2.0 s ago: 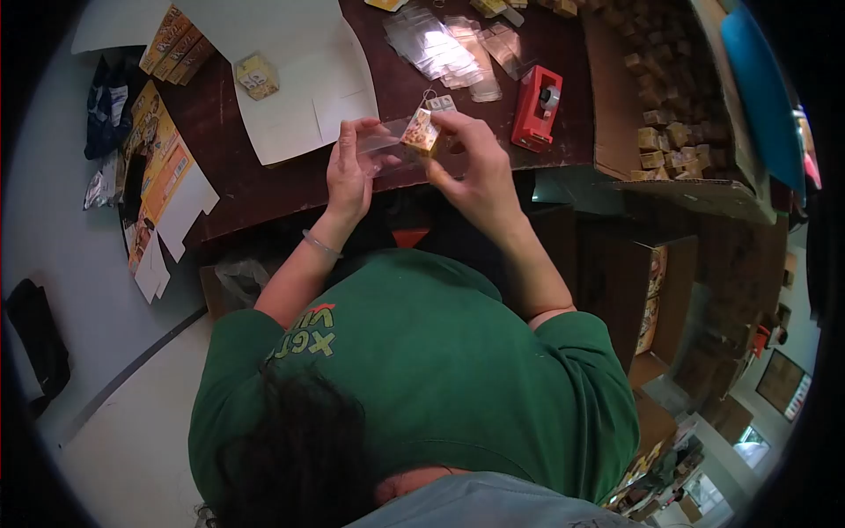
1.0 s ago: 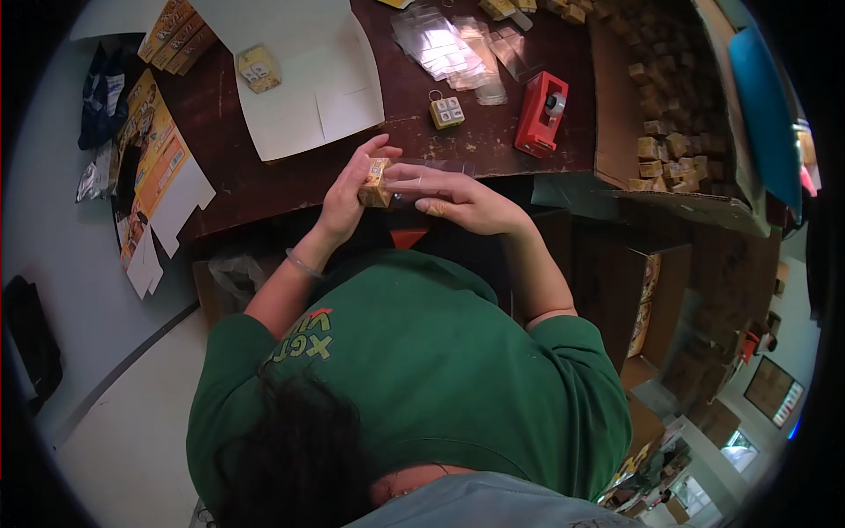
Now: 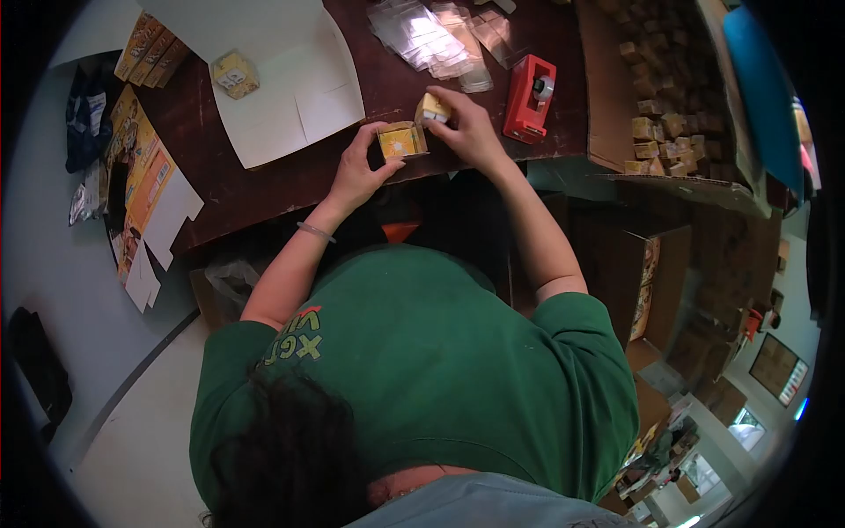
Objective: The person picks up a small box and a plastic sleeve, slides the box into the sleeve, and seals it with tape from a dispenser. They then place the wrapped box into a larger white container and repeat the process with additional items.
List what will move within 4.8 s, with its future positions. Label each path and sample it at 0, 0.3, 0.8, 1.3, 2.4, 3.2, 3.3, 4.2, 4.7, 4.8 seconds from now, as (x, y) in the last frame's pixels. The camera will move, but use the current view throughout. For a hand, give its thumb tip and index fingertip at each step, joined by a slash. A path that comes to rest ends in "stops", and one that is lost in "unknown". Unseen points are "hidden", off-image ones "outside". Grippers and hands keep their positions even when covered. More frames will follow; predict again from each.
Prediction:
clear plastic sleeve: (403, 141) (404, 158) (401, 148) (396, 156) (394, 161) (396, 162) (396, 162) (459, 130) (514, 133) (513, 134)
yellow keychain toy with white keys: (433, 110) (400, 142) (399, 144) (394, 153) (390, 157) (393, 160) (394, 160) (459, 128) (515, 130) (514, 132)
left hand: (401, 162)/(388, 128) (402, 164)/(388, 127) (401, 163)/(392, 128) (400, 147)/(409, 117) (398, 150)/(408, 137) (400, 182)/(404, 136) (399, 182)/(403, 137) (462, 137)/(473, 116) (518, 139)/(524, 126) (516, 140)/(524, 125)
right hand: (426, 123)/(431, 89) (402, 155)/(395, 109) (416, 135)/(411, 109) (411, 127)/(407, 125) (398, 151)/(396, 137) (397, 149)/(404, 141) (397, 146)/(403, 135) (543, 126)/(555, 122) (537, 138)/(529, 136) (532, 139)/(525, 139)

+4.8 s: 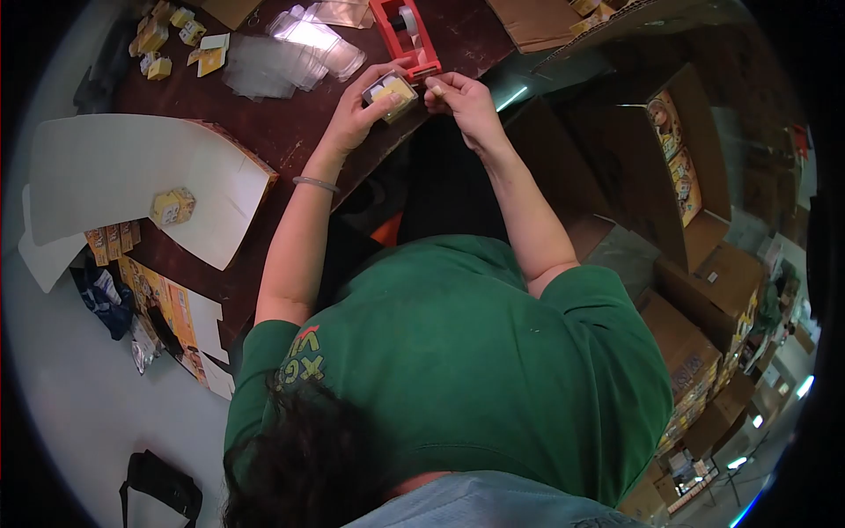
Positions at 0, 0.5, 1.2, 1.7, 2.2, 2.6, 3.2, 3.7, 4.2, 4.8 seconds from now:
small yellow printed box: hidden hidden (360, 108) (390, 97) (370, 106) (371, 106) (313, 170) (190, 191) stops
clear plastic sleeve: (391, 98) (360, 116) (361, 108) (390, 97) (370, 107) (370, 107) (296, 170) (183, 188) stops
yellow keychain toy with white keys: (389, 95) (358, 115) hidden hidden hidden hidden (275, 170) (177, 187) stops
left hand: (400, 100)/(405, 74) (355, 116)/(366, 88) (323, 110)/(323, 85) (397, 99)/(412, 69) (371, 106)/(381, 84) (363, 103)/(373, 82) (244, 182)/(287, 156) (254, 234)/(240, 226) (246, 202)/(230, 179) (300, 246)/(323, 193)
right hand: (430, 79)/(425, 84) (368, 134)/(372, 126) (360, 136)/(347, 74) (427, 63)/(433, 62) (433, 94)/(432, 94) (375, 127)/(379, 100) (319, 189)/(278, 165) (181, 163)/(166, 155) (263, 49)/(268, 48) (297, 204)/(303, 208)

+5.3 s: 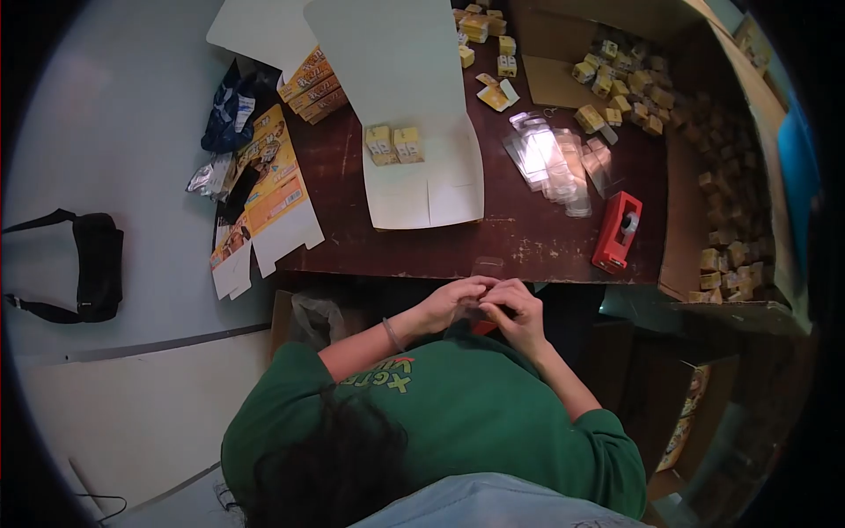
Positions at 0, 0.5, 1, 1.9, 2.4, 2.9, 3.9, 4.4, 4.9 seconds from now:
clear plastic sleeve: (478, 293) (480, 303) (477, 290) (517, 248) (514, 266) (508, 268) (521, 289) (506, 285) (495, 234)
small yellow printed box: hidden hidden hidden hidden (706, 182) (700, 167) (526, 222) (541, 253) (522, 238)
left hand: (481, 286)/(501, 283) (463, 305)/(484, 299) (482, 301)/(490, 270) (494, 215)/(513, 231) (499, 230)/(512, 239) (496, 228)/(508, 243) (518, 230)/(530, 236) (494, 220)/(522, 257) (466, 208)/(484, 202)
right hand: (483, 306)/(485, 299) (476, 292)/(475, 280) (485, 298)/(481, 280) (640, 160)/(649, 149) (700, 180)/(713, 184) (692, 167)/(707, 159) (513, 252)/(528, 210) (557, 271)/(540, 224) (517, 262)/(545, 223)

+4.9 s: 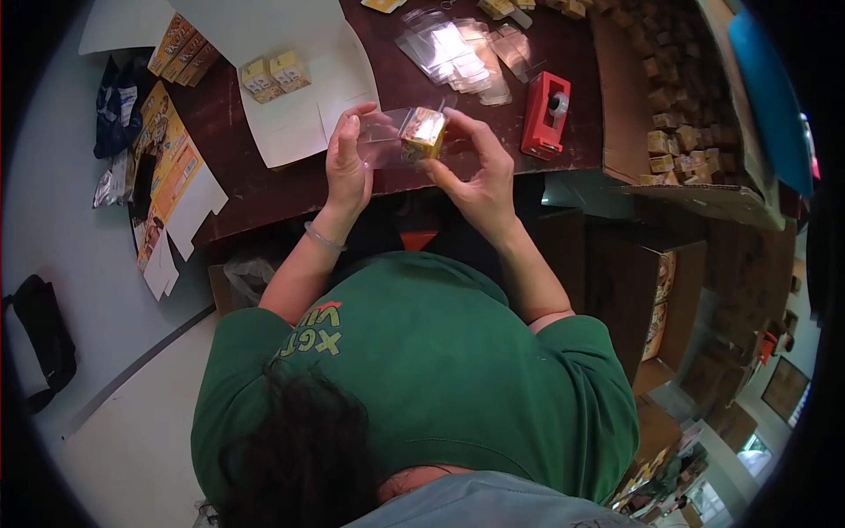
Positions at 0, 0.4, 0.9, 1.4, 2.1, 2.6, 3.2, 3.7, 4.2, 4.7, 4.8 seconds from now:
clear plastic sleeve: (393, 137) (409, 141) (428, 177) (430, 129) (429, 132) (413, 129) (419, 137) (420, 142) (451, 129) (526, 142) (532, 138)
small yellow printed box: (422, 133) (398, 141) (428, 188) (425, 131) hidden hidden hidden hidden hidden hidden hidden
yellow keychain toy with white keys: hidden hidden hidden outside (425, 129) (409, 129) (417, 135) (419, 140) (449, 127) (526, 142) (533, 136)
left hand: (352, 116)/(374, 106) (354, 125)/(368, 111) (425, 186)/(438, 148) (429, 151)/(415, 116) (431, 152)/(422, 118) (419, 125)/(426, 112) (431, 161)/(420, 119) (433, 160)/(425, 124) (455, 129)/(452, 86) (526, 156)/(531, 133) (535, 155)/(540, 132)
right hand: (423, 163)/(448, 111) (410, 191)/(417, 154) (453, 169)/(437, 158) (518, 4)/outside (434, 122)/(432, 117) (426, 124)/(423, 102) (422, 126)/(421, 117) (415, 127)/(427, 115) (453, 156)/(446, 114) (554, 135)/(552, 137) (556, 138)/(558, 142)

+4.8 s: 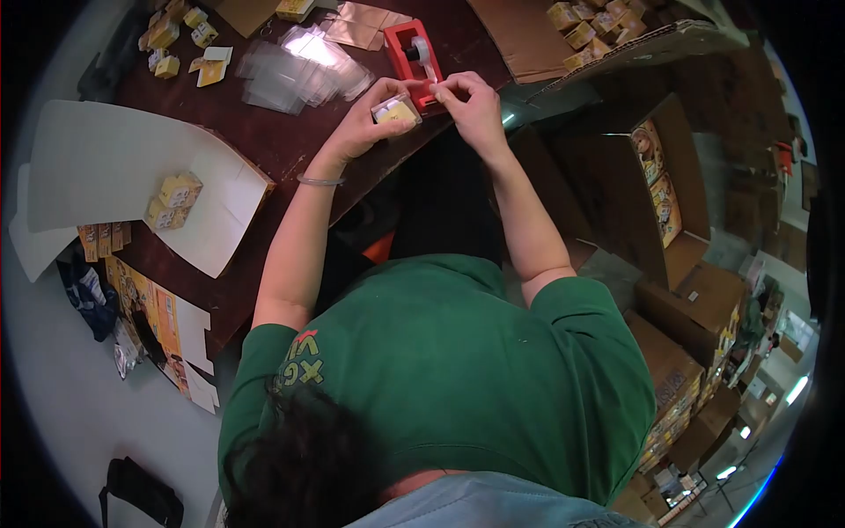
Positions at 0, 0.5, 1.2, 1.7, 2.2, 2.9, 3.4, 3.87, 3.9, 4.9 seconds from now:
clear plastic sleeve: (396, 114) (376, 123) (360, 142) (377, 119) (396, 114) (368, 130) (192, 169) stops
small yellow printed box: hidden hidden (377, 142) (377, 119) (396, 114) (379, 139) (199, 173) stops
yellow keychain toy with white keys: (395, 112) (375, 120) (345, 143) (378, 112) (369, 117) (357, 123) (186, 165) stops
left hand: (412, 127)/(409, 95) (386, 123)/(386, 99) (321, 123)/(332, 110) (390, 118)/(390, 94) (407, 109)/(412, 96) (335, 106)/(348, 100) (268, 226)/(255, 218) (265, 203)/(250, 193) (267, 198)/(252, 187) (297, 225)/(326, 193)
right hand: (433, 88)/(440, 89) (423, 135)/(419, 137) (363, 160)/(393, 111) (427, 92)/(444, 79) (434, 115)/(432, 116) (385, 172)/(372, 148) (190, 176)/(168, 159) (286, 71)/(300, 55) (286, 68)/(300, 57) (317, 225)/(310, 213)

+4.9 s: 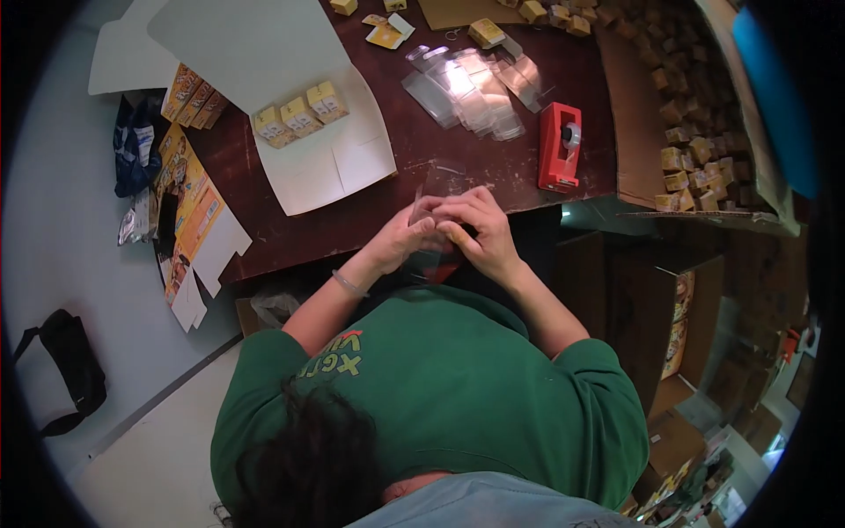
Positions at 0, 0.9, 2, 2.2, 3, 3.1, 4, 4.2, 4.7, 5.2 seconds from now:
clear plastic sleeve: (433, 211) (422, 270) (452, 179) (473, 189) (482, 221) (465, 248) (430, 175) (435, 182) (443, 185) (452, 211)
small yellow printed box: hidden hidden hidden hidden (536, 111) (481, 157) (503, 210) (479, 173) (441, 186) (423, 212)
left hand: (427, 216)/(449, 203) (428, 289)/(430, 239) (440, 154)/(454, 154) (450, 166)/(455, 167) (465, 159)/(490, 161) (441, 164)/(487, 171) (383, 144)/(411, 146) (396, 148)/(419, 147) (392, 157)/(410, 160) (416, 184)/(435, 170)
right hand: (441, 226)/(441, 213) (422, 255)/(414, 243) (465, 180)/(459, 136) (636, 72)/(655, 66) (564, 124)/(547, 96) (512, 169)/(494, 117) (525, 222)/(503, 163) (475, 195)/(495, 150) (461, 218)/(466, 196) (459, 240)/(436, 218)

